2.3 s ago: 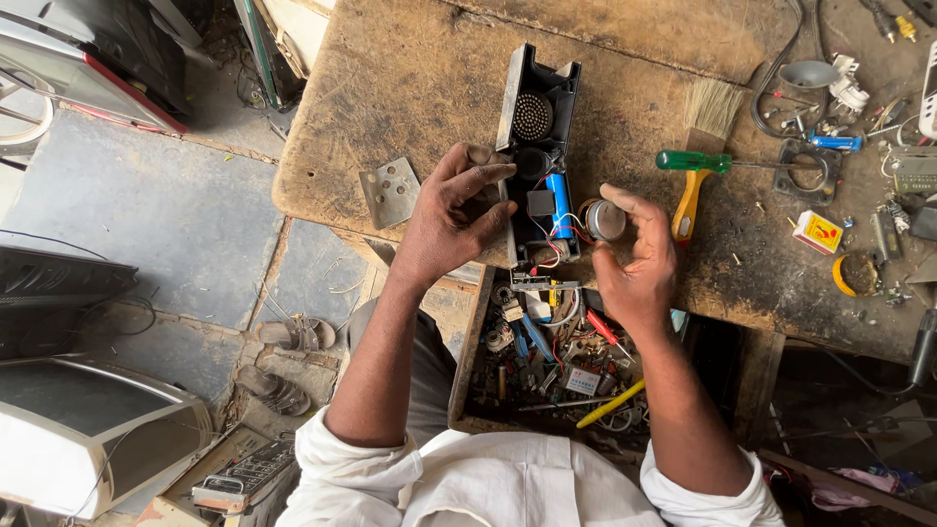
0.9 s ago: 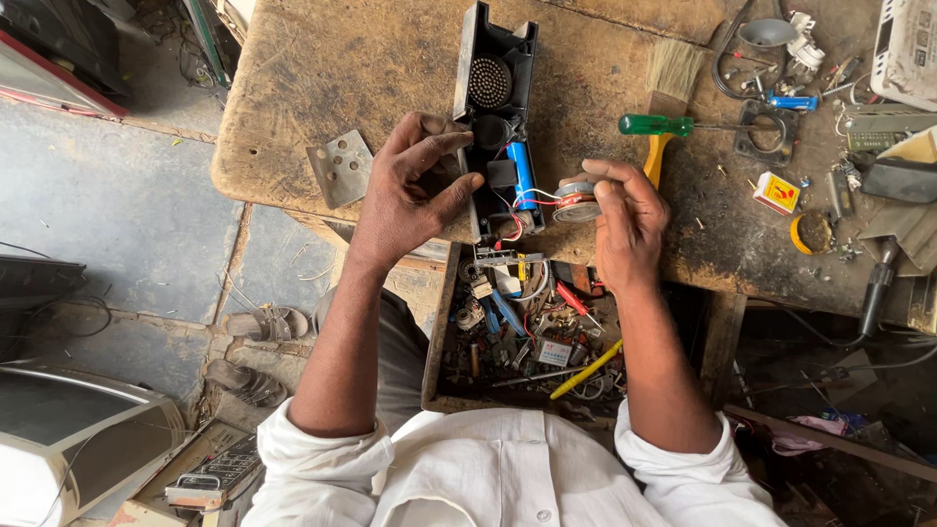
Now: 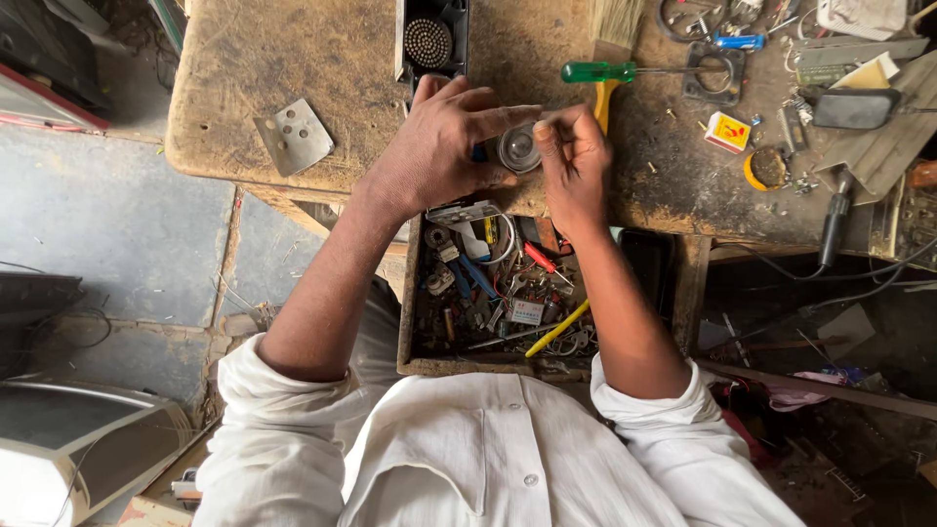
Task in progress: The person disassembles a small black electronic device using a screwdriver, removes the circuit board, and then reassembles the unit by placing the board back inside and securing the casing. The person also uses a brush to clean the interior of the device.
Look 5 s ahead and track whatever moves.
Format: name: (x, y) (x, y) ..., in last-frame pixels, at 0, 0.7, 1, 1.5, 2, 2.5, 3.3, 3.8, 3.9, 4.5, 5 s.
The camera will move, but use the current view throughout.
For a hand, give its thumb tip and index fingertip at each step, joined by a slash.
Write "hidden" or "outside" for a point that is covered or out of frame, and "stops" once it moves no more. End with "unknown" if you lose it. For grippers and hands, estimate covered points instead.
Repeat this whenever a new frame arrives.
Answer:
small black plastic electronic device: (435, 76) (416, 65) (414, 65) (416, 67) (417, 66) (414, 66) (415, 66) (422, 70) stops
small round metal speaker: (521, 146) (488, 121) (490, 123) (493, 123) (481, 124) (490, 122) (484, 112) (442, 101) (422, 97) (388, 87) (379, 85)
paintbrush with yellow and red handle: (609, 59) (606, 80) (641, 76) (656, 81) (603, 135) (649, 147) (590, 88) (581, 80) stops
green-handled screwdriver: (622, 72) (622, 72) (644, 40) outside stops
left hand: (520, 188)/(544, 99) (502, 159)/(493, 72) (497, 163)/(493, 78) (501, 162)/(499, 76) (498, 166)/(492, 79) (497, 163)/(492, 86) (499, 155)/(480, 69) (453, 141)/(431, 71) (435, 135)/(414, 69) (374, 120)/(383, 61) (356, 107)/(375, 56)
right hand: (533, 104)/(535, 109) (577, 151)/(614, 153) (656, 111)/(686, 114) (639, 80)/(674, 75) (585, 126)/(616, 114) (606, 142)/(649, 140) (570, 128)/(571, 88) (594, 124)/(573, 85) (593, 123)/(581, 83) (578, 110)/(581, 86) (573, 109)/(583, 78)

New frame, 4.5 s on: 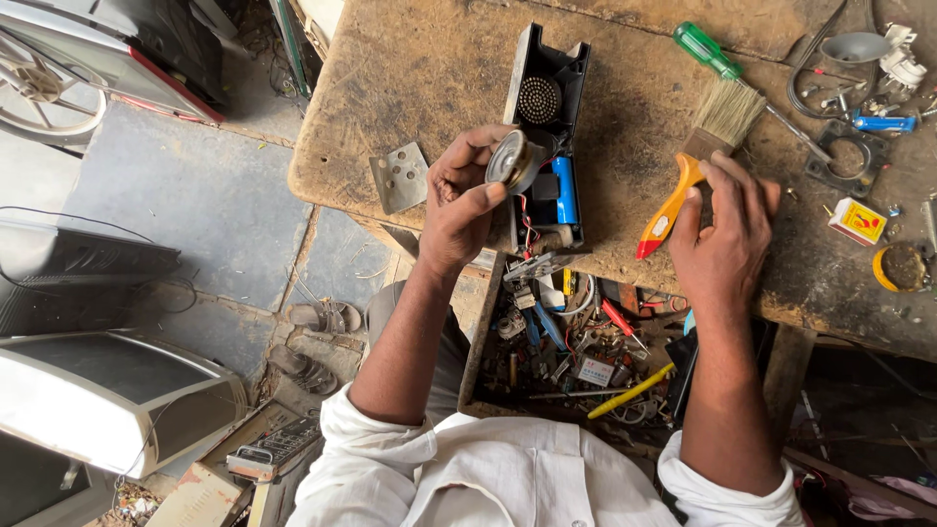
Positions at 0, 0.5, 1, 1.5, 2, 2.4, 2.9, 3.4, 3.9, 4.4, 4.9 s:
small black plastic electronic device: (545, 143) (545, 143) (545, 143) (545, 143) (545, 143) (545, 143) (545, 143) (560, 144) (569, 147) (569, 164) (572, 155)
small round metal speaker: (512, 161) (504, 157) (508, 158) (515, 167) (530, 171) (519, 167) (523, 169) (529, 173) (548, 185) (552, 197) (553, 193)
left hand: (496, 193)/(510, 133) (481, 179)/(502, 127) (490, 177)/(506, 132) (520, 194)/(515, 144) (546, 200)/(527, 143) (540, 192)/(513, 143) (548, 193)/(511, 144) (557, 196)/(519, 146) (580, 215)/(532, 155) (582, 220)/(537, 162) (581, 222)/(541, 160)
right hand: (698, 192)/(706, 170) (692, 191)/(710, 163) (675, 191)/(704, 163) (663, 198)/(696, 168) (669, 201)/(697, 174) (674, 200)/(703, 171) (583, 75)/(605, 60) (575, 69)/(601, 41) (602, 127)/(628, 39) (595, 142)/(628, 46) (600, 120)/(611, 52)

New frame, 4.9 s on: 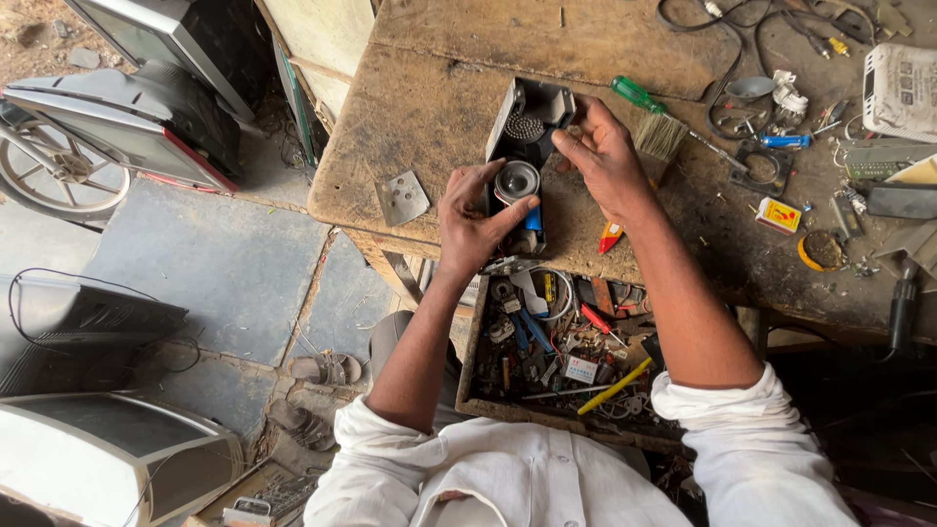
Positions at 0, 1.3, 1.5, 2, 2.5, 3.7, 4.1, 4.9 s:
small black plastic electronic device: (527, 152) (524, 160) (520, 175) (512, 198) stops
left hand: (538, 200)/(505, 158) (494, 178)/(482, 148) (480, 177)/(471, 139) (472, 188)/(463, 146) (509, 279)/(437, 239) (517, 279)/(501, 251) (523, 280)/(508, 251) (528, 282)/(505, 250)
right hand: (541, 121)/(545, 78) (539, 130)/(554, 78) (535, 155)/(541, 112) (536, 233)/(528, 188) (536, 240)/(528, 190) (535, 249)/(528, 199) (539, 228)/(535, 187) (547, 226)/(543, 187)

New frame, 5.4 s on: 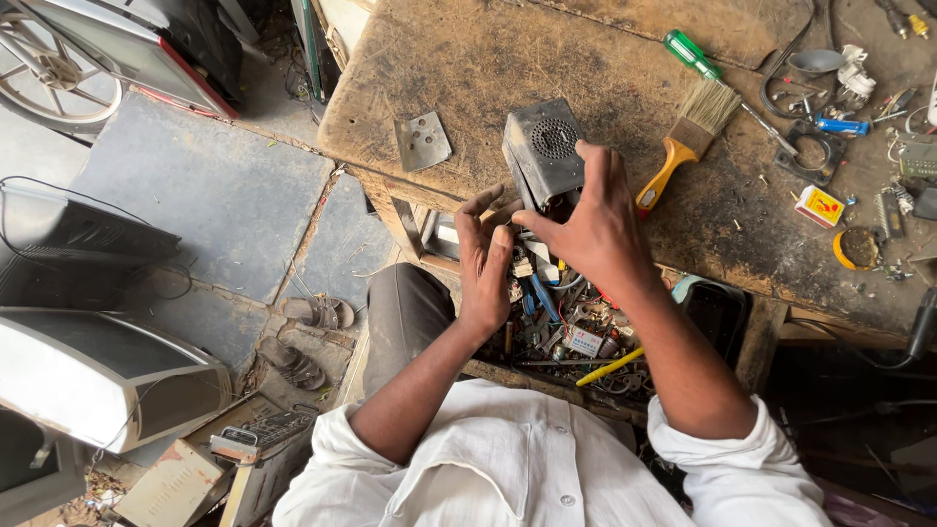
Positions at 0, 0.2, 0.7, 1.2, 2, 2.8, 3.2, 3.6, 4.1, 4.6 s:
small black plastic electronic device: (546, 155) (543, 160) (564, 192) (571, 222) (595, 214) (585, 226) (583, 253) (586, 266) (600, 274) (605, 285)
left hand: (501, 230)/(492, 189) (489, 230)/(491, 193) (534, 195)/(528, 165) (544, 205)/(553, 181) (554, 189)/(574, 187) (566, 208)/(554, 179) (598, 243)/(573, 192) (602, 264)/(580, 209) (611, 314)/(596, 240) (612, 336)/(587, 230)
right hand: (523, 217)/(582, 145) (532, 210)/(583, 147) (568, 237)/(612, 185) (605, 236)/(620, 205) (644, 184)/(647, 207) (637, 234)/(615, 231) (620, 279)/(624, 238) (613, 299)/(626, 251) (620, 328)/(658, 248) (611, 344)/(650, 246)

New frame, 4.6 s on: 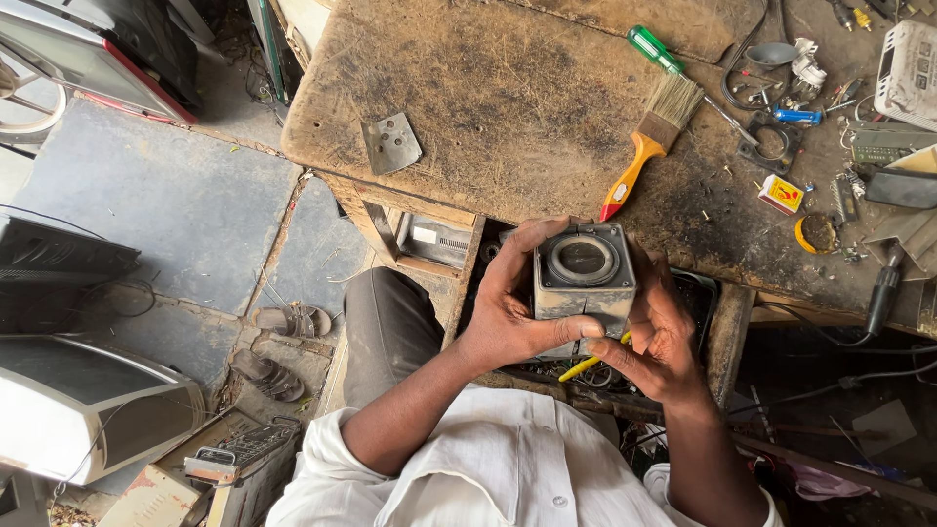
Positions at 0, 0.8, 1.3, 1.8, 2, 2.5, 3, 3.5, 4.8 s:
small black plastic electronic device: (583, 284) (568, 285) (551, 265) (549, 262) (551, 263) (581, 242) (579, 256) (566, 253) (562, 248)
left hand: (592, 335)/(562, 230) (589, 314)/(563, 236) (558, 249)/(537, 215) (546, 242)/(530, 219) (548, 242)/(536, 223) (549, 295)/(514, 191) (563, 282)/(566, 219) (576, 283)/(548, 213) (570, 288)/(562, 237)
right hand: (592, 343)/(625, 242) (574, 333)/(597, 250) (535, 323)/(605, 255) (550, 296)/(605, 251) (548, 297)/(605, 256) (570, 279)/(639, 228) (572, 323)/(638, 252) (558, 336)/(609, 307) (576, 305)/(587, 287)

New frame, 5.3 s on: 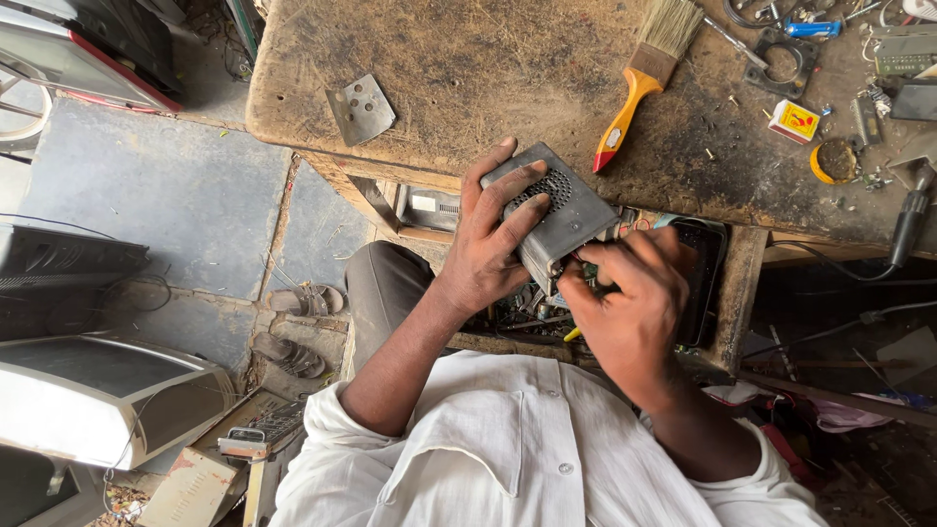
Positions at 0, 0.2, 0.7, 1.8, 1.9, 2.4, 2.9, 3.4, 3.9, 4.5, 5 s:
small black plastic electronic device: (548, 214) (551, 217) (551, 220) (549, 247) (555, 256) (556, 269) (542, 269) (539, 254) (522, 231) (541, 244) (593, 244)
left hand: (560, 247)/(548, 196) (569, 249)/(548, 192) (564, 245)/(544, 191) (562, 277)/(537, 197) (564, 285)/(543, 204) (562, 297)/(557, 216) (531, 315)/(551, 219) (525, 283)/(553, 190) (518, 245)/(507, 170) (549, 270)/(536, 186) (568, 269)/(565, 191)
right hand: (571, 266)/(582, 254) (576, 263)/(587, 253) (575, 252)/(586, 250) (603, 279)/(642, 194) (589, 290)/(623, 197) (581, 299)/(594, 225) (566, 312)/(594, 219) (577, 286)/(585, 206) (555, 267)/(562, 177) (623, 298)/(586, 188) (749, 342)/(612, 203)

